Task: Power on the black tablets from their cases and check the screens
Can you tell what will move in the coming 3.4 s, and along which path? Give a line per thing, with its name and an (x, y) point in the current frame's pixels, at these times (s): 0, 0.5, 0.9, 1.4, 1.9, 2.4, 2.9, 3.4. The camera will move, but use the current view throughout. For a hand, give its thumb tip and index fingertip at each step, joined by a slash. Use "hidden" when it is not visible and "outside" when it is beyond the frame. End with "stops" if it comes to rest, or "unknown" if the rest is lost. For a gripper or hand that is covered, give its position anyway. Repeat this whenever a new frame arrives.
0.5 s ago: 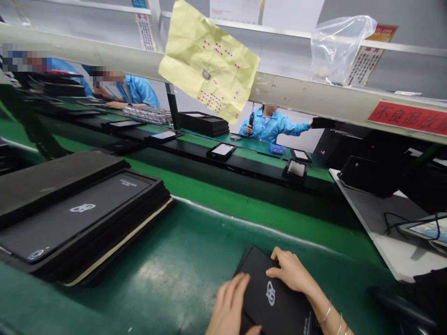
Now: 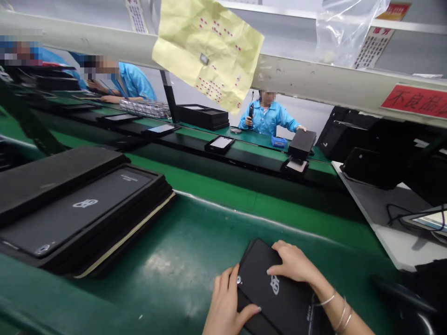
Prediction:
black tablet: (278, 291) (295, 253) (275, 294) (272, 295) (273, 295) stops
left hand: (248, 302)/(241, 265) (247, 290)/(239, 272) (240, 262)/(243, 256) (251, 262)/(253, 254) (256, 266)/(258, 255) (255, 263)/(254, 254) stops
right hand: (269, 265)/(272, 251) (289, 254)/(282, 253) (262, 317)/(256, 312) (263, 262)/(261, 256) (263, 261)/(259, 256) (289, 259)/(282, 253) (329, 319)/(321, 315) (317, 303)/(315, 307)

